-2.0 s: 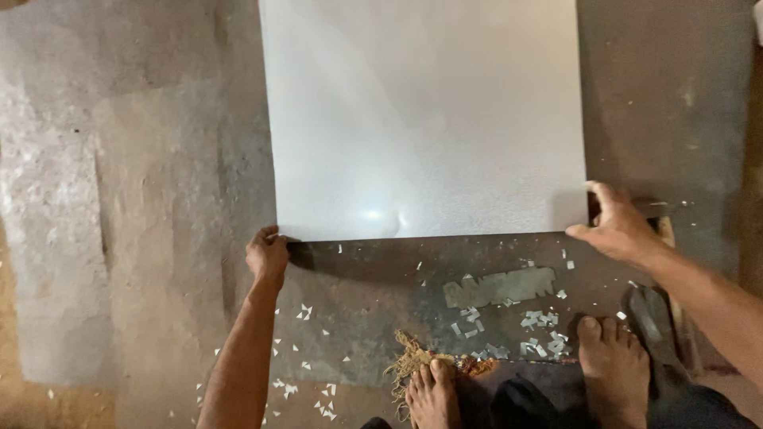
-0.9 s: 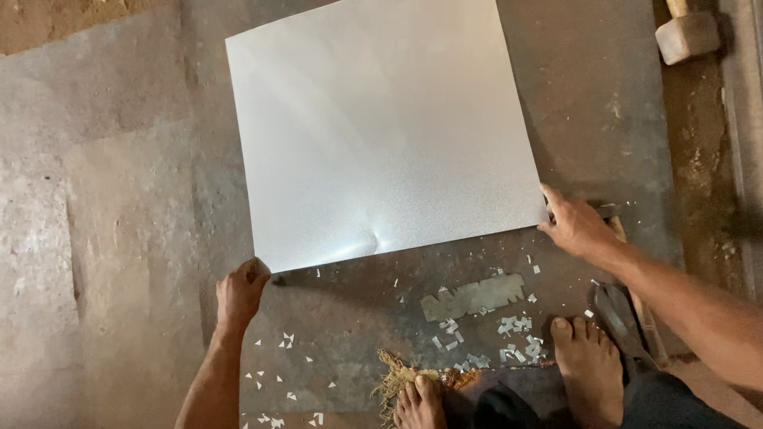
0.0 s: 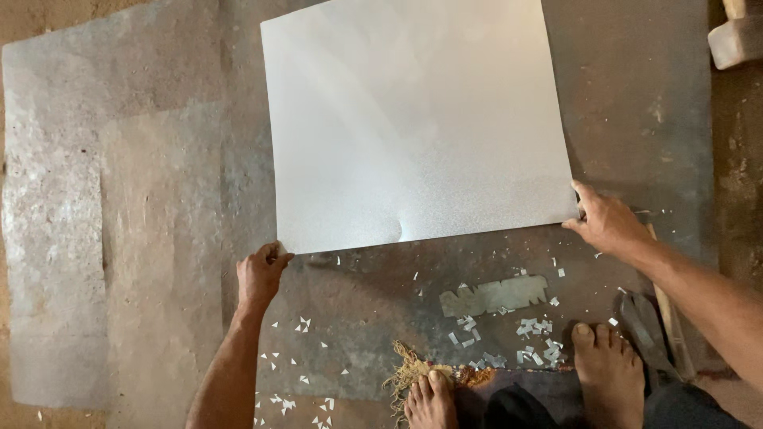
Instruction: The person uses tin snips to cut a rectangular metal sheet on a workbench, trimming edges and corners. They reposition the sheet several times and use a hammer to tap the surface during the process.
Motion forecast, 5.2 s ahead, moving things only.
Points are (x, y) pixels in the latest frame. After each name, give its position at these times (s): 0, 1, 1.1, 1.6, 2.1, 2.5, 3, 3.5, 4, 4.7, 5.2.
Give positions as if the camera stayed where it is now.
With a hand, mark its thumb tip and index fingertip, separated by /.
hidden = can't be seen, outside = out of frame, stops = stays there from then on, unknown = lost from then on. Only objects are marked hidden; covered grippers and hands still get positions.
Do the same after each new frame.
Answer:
square metal sheet with a small dent: (415, 110) (442, 176) (449, 176) (450, 245) (446, 247) (457, 248) (428, 273) (412, 265) (407, 236) (367, 205) (367, 205)
shiny galvanized metal sheet: hidden hidden hidden hidden hidden hidden hidden (486, 306) (500, 282) (524, 180) (244, 252)
left hand: (290, 255)/(277, 247) (410, 296)/(416, 297) (387, 293)/(389, 288) (355, 301)/(358, 288) (354, 300)/(359, 289) (353, 317)/(356, 308) (356, 348)/(357, 340) (360, 346)/(357, 343) (376, 348)/(368, 326) (426, 334)/(423, 313) (443, 291)/(437, 285)
right hand: (564, 225)/(579, 181) (574, 278)/(583, 276) (594, 275)/(596, 272) (641, 330)/(652, 331) (691, 313)/(710, 325) (678, 314)/(697, 321) (621, 342)/(631, 347) (624, 342)/(628, 342) (576, 271)/(581, 270) (613, 257)/(619, 248) outside

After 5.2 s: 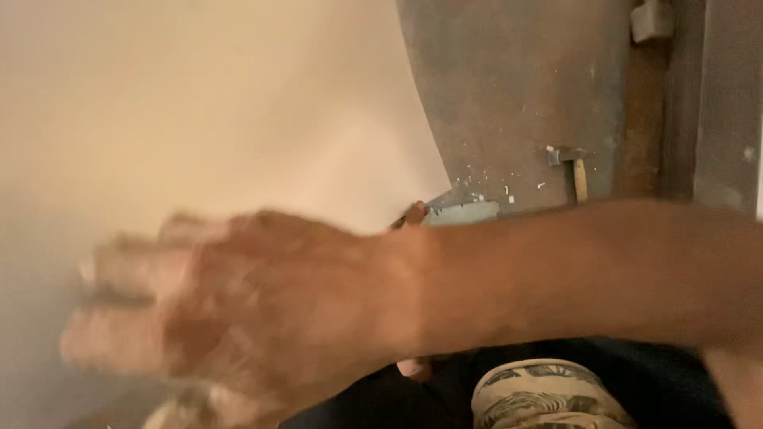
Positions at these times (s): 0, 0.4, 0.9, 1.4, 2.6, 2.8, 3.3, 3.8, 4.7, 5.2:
shiny galvanized metal sheet: (227, 119) (248, 161) (253, 162) (235, 177) (256, 162) (263, 148) stops
large dark tin snips: (569, 260) (569, 260) (569, 260) (569, 260) (569, 260) (569, 260) (542, 250) (458, 229) (450, 210) (449, 207)
left hand: (411, 206)/(404, 203) (369, 233)/(376, 235) (373, 245)/(382, 243) (382, 255)/(391, 256) (358, 227)/(367, 189) (365, 210)/(373, 173) (372, 214)/(385, 180) stops
right hand: (258, 371)/(226, 321) (409, 246)/(405, 254) (429, 213)/(421, 193) (428, 215)/(419, 195) (500, 278)/(499, 261) (499, 268)/(500, 257) (517, 261)/(521, 255) (523, 300)/(526, 300) (498, 267)/(497, 269) (483, 257)/(489, 263)

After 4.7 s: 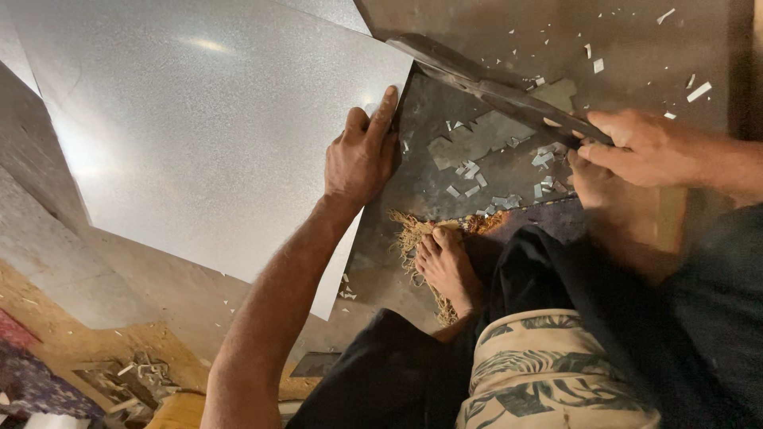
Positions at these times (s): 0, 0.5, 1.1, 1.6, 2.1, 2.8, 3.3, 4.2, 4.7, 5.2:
shiny galvanized metal sheet: (221, 125) (222, 122) (223, 113) (218, 112) (218, 111) (230, 110) (254, 117) (272, 119) (288, 124) (292, 121)
large dark tin snips: (495, 93) (491, 93) (467, 86) (466, 85) (453, 76) (451, 74) (457, 76) stops
left hand: (392, 138)/(391, 91) (390, 137)/(389, 91) (382, 141)/(379, 92) (379, 140)/(379, 94) (383, 141)/(384, 94) (397, 149)/(405, 104) (417, 163)/(428, 116) (433, 173)/(448, 126) (447, 183)/(467, 140) (451, 191)/(475, 145)
right hand: (579, 156)/(580, 155) (553, 149)/(565, 151) (544, 144)/(542, 128) (542, 134)/(540, 127) (527, 125)/(535, 128) (528, 128)/(536, 123) (539, 137)/(547, 124) (551, 135)/(562, 143) (548, 136)/(565, 152) (561, 140)/(571, 152)

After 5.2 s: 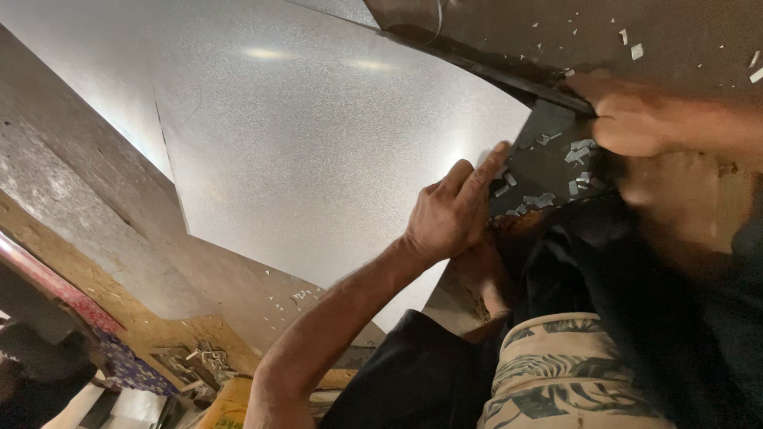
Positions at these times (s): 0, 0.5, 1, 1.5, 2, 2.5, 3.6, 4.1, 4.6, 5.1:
shiny galvanized metal sheet: (318, 133) (329, 136) (343, 143) (362, 147) (365, 151) (365, 156) (354, 183) (345, 186) (337, 188) (325, 198)
large dark tin snips: (489, 69) (488, 68) (486, 65) (483, 64) (481, 56) (475, 47) (453, 24) (454, 22) (446, 15) (441, 11)
left hand: (479, 192)/(501, 147) (488, 197)/(512, 154) (526, 213)/(533, 165) (518, 221)/(552, 184) (520, 223)/(556, 189) (530, 226)/(567, 195) (539, 245)/(568, 221) (536, 248)/(569, 221) (540, 255)/(567, 233) (548, 268)/(568, 246)
right hand: (606, 128)/(618, 140) (600, 131)/(616, 144) (587, 124)/(587, 100) (565, 123)/(565, 93) (569, 119)/(564, 93) (570, 102)/(562, 77) (654, 159)/(636, 110) (650, 152)/(641, 111) (659, 163)/(641, 106) (646, 146)/(649, 110)

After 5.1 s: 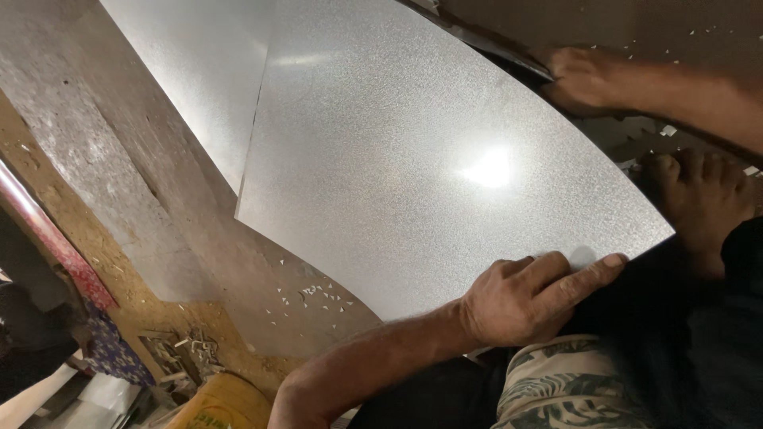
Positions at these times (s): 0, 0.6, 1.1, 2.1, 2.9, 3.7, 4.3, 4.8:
shiny galvanized metal sheet: (415, 164) (415, 164) (412, 160) (408, 168) (316, 137) (316, 137) (316, 137) (312, 163)
large dark tin snips: (489, 45) (484, 42) (477, 42) (464, 52) (564, 120) (620, 113) (650, 92) (686, 67)
thin curled metal strip: hidden hidden hidden hidden (471, 74) (332, 118) (316, 342) (316, 342)
left hand: (580, 285)/(609, 261) (574, 288)/(612, 260) (567, 286)/(605, 254) (557, 287)/(594, 257) (472, 153)/(489, 113) (318, 135)/(328, 119) (326, 369)/(307, 358) (387, 271)/(397, 269)
right hand: (669, 195)/(676, 162) (669, 205)/(678, 161) (681, 226)/(672, 149) (672, 232)/(667, 162) (642, 162)/(639, 134) (682, 193)/(685, 175) unknown

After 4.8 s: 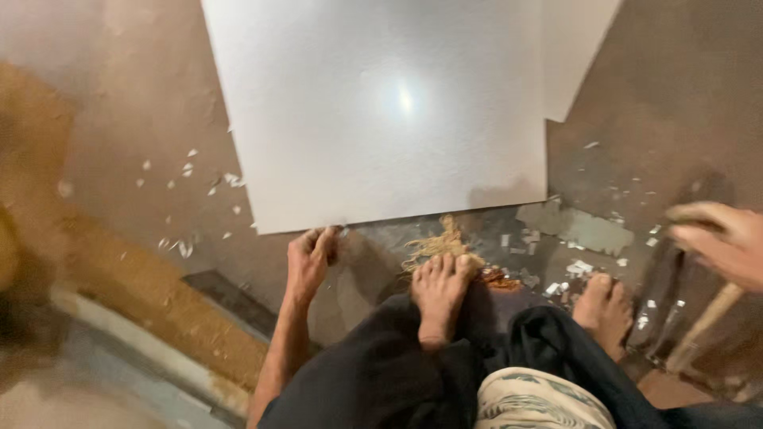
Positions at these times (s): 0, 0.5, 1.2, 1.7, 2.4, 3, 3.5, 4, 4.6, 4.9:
shiny galvanized metal sheet: (376, 77) (367, 51) (427, 25) outside outside (625, 15) (606, 106) (592, 119) (577, 63) (560, 91)
left hand: (326, 229)/(333, 234) (325, 220)/(334, 226) (270, 166)/(273, 168) (266, 46)/(242, 28) (322, 87)/(325, 91) (426, 126)/(425, 123) (378, 147)/(372, 132) (377, 166)/(368, 130) (425, 167)/(423, 146) (425, 171)/(424, 162)
right hand: (641, 241)/(646, 225) (524, 155)/(527, 156) (562, 173)/(561, 166) (552, 105)/(565, 90) (683, 76)/(651, 87) (670, 240)/(686, 227) (606, 288)/(623, 278) (680, 262)/(698, 261) (752, 249)/outside (619, 314)/(670, 302)

